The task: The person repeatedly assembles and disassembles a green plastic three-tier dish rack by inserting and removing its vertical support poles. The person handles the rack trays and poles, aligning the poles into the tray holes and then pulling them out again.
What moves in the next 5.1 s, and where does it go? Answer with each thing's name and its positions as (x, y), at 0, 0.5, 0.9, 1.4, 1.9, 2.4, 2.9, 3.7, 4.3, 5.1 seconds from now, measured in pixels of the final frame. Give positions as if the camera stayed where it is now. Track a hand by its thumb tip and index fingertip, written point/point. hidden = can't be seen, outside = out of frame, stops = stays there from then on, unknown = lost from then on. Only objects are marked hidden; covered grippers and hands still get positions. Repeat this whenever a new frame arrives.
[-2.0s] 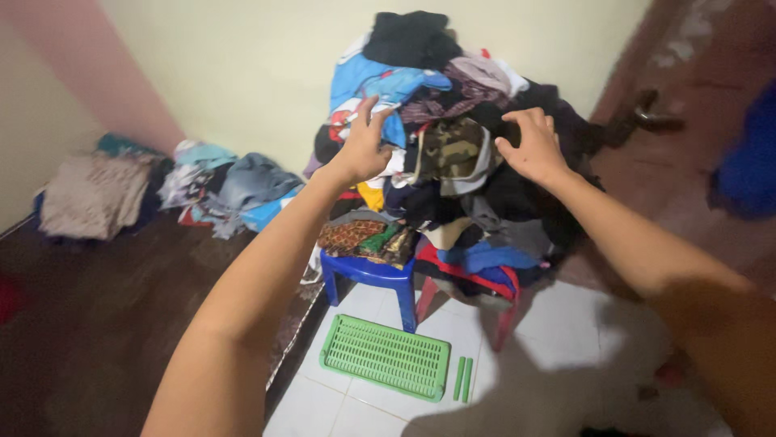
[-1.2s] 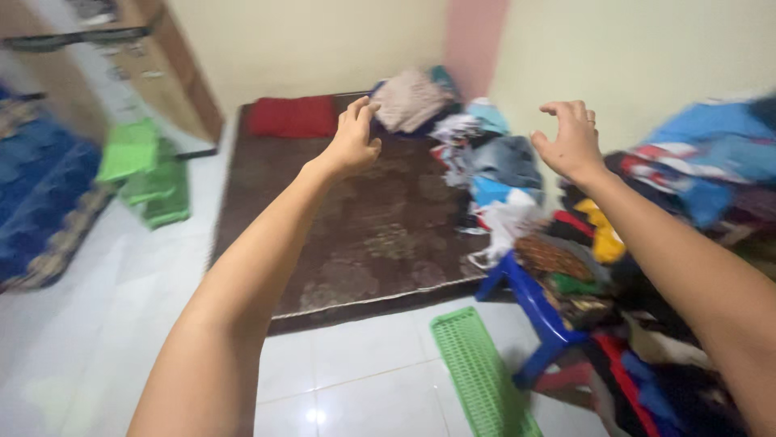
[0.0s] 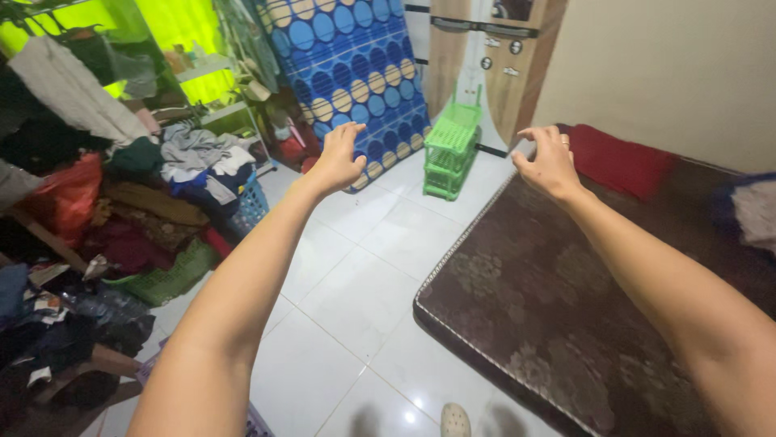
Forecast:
left hand: (361, 161)/(362, 127) (352, 115)/(350, 90) (348, 107)/(346, 84) (325, 76)/(327, 59) (333, 67)/(338, 55) (352, 41)/(357, 31) (384, 42)/(390, 33) (425, 93)/(431, 86) (432, 140)/(439, 131) (415, 136)/(422, 131)
right hand: (514, 158)/(522, 137) (477, 97)/(480, 83) (455, 93)/(457, 83) (423, 77)/(427, 68) (417, 64)/(420, 56) (420, 39)/(424, 34) (433, 46)/(437, 42) (452, 90)/(456, 88) (467, 135)/(473, 132) (450, 139)/(449, 136)

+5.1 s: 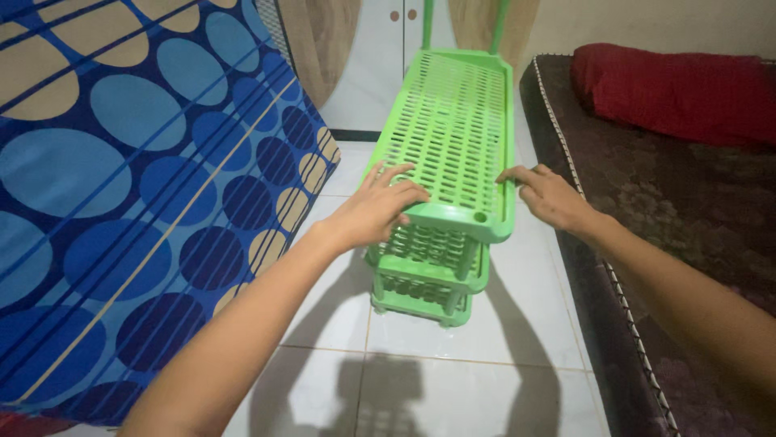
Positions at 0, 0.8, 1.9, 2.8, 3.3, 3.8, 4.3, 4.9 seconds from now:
green plastic three-tier rack: (446, 170) (428, 176) (416, 174) (394, 174) (385, 172) (389, 174) (399, 171) (419, 155)
green plastic support pole: (428, 22) (537, 35) (532, 38) (578, 83) (557, 80) (559, 80) (587, 68) (546, 108)
left hand: (401, 223)/(424, 199) (270, 153)/(288, 144) (337, 194)/(350, 168) (276, 156)/(295, 131) (357, 182)/(371, 149) (460, 235)/(475, 187) (451, 208)/(466, 200) (361, 172)/(372, 172)
right hand: (521, 194)/(502, 179) (350, 206)/(353, 192) (490, 168)/(496, 148) (407, 203)/(423, 192) (481, 160)/(482, 154) (562, 82)/(538, 89) (551, 106)/(548, 106) (510, 130)/(509, 144)

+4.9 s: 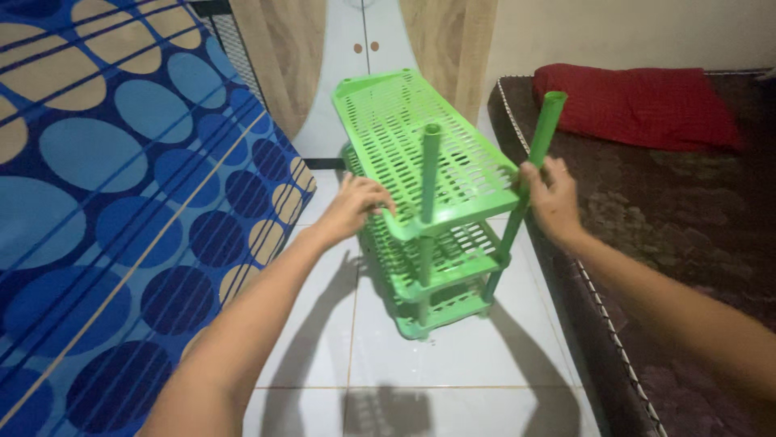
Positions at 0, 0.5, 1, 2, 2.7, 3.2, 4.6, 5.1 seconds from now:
green plastic support pole: (542, 137) (495, 164) (503, 166) (508, 167) (506, 164) stops
left hand: (378, 212)/(390, 212) (348, 185)/(354, 182) (355, 221)/(353, 199) (468, 235)/(469, 210) stops
right hand: (527, 166)/(525, 178) (472, 191)/(477, 190) (495, 143)/(499, 136) (542, 144)/(518, 142) (501, 134)/(502, 165) (480, 157)/(494, 147) (492, 146)/(514, 173) (505, 142)/(496, 162)

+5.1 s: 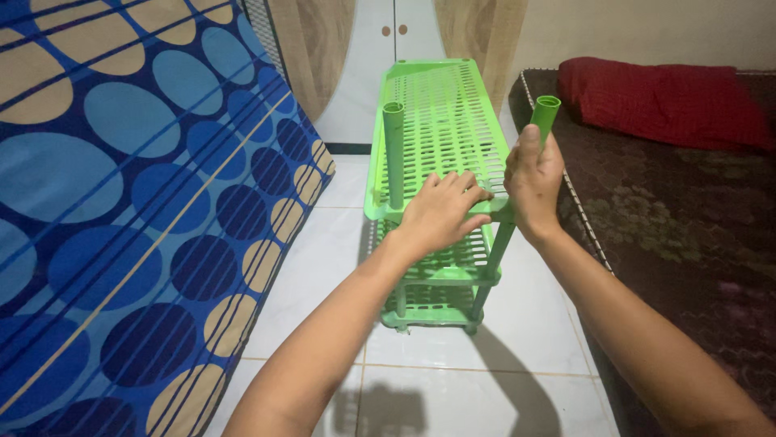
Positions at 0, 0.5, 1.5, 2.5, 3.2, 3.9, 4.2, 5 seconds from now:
green plastic three-tier rack: (439, 182) (439, 182) (443, 131) outside outside outside hidden hidden
green plastic support pole: (533, 146) (534, 149) (553, 46) hidden hidden hidden hidden hidden
left hand: (487, 221)/(487, 196) (488, 224)/(486, 200) (498, 188)/(496, 167) outside unknown
right hand: (532, 128)/(521, 148) (567, 118)/(535, 165) outside/(554, 61) unknown

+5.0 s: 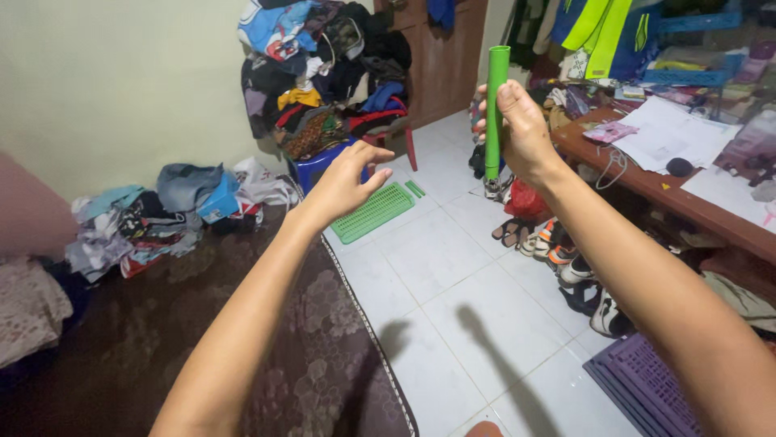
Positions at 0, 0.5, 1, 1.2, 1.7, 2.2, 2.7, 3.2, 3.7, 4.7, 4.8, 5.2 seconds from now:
green plastic support pole: (495, 114) (533, 27) outside outside outside outside (423, 10) (415, 95) (415, 147) (417, 177) stops
left hand: (390, 175)/(390, 157) (434, 95)/(432, 82) (427, 54)/(424, 47) (414, 36)/(411, 28) (386, 1)/outside outside (389, 47)/(386, 44) (389, 124)/(387, 123) (393, 173)/(391, 171) (391, 197)/(387, 195) stops
right hand: (505, 88)/(486, 93) (527, 27)/(512, 33) outside/(489, 1) outside outside outside (423, 40)/(419, 40) (418, 116)/(415, 116) (417, 164)/(415, 163) (418, 191)/(418, 190) stops

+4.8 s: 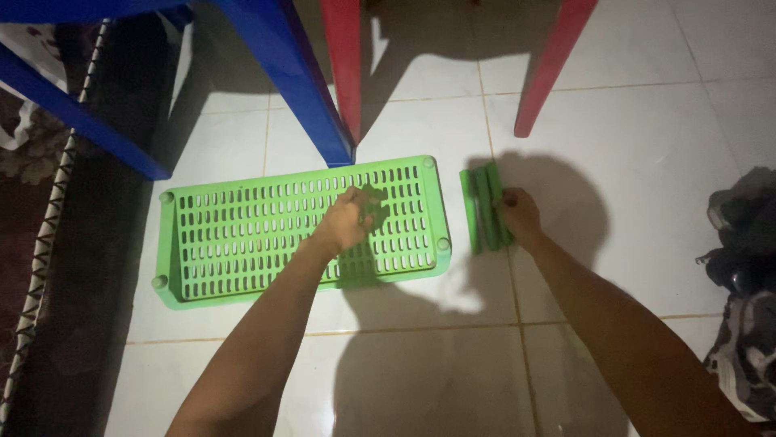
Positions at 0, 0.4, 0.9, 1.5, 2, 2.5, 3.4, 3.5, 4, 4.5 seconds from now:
green plastic support pole: (498, 204) (500, 209) (540, 207) (540, 207) (540, 207) (540, 207) (540, 207) hidden hidden hidden
left hand: (369, 219)/(371, 199) (370, 219)/(374, 197) (363, 213)/(368, 186) (386, 121)/(394, 82) unknown
right hand: (497, 201)/(503, 193) (498, 206)/(504, 199) (512, 204)/(522, 189) (613, 63)/(631, 21) unknown

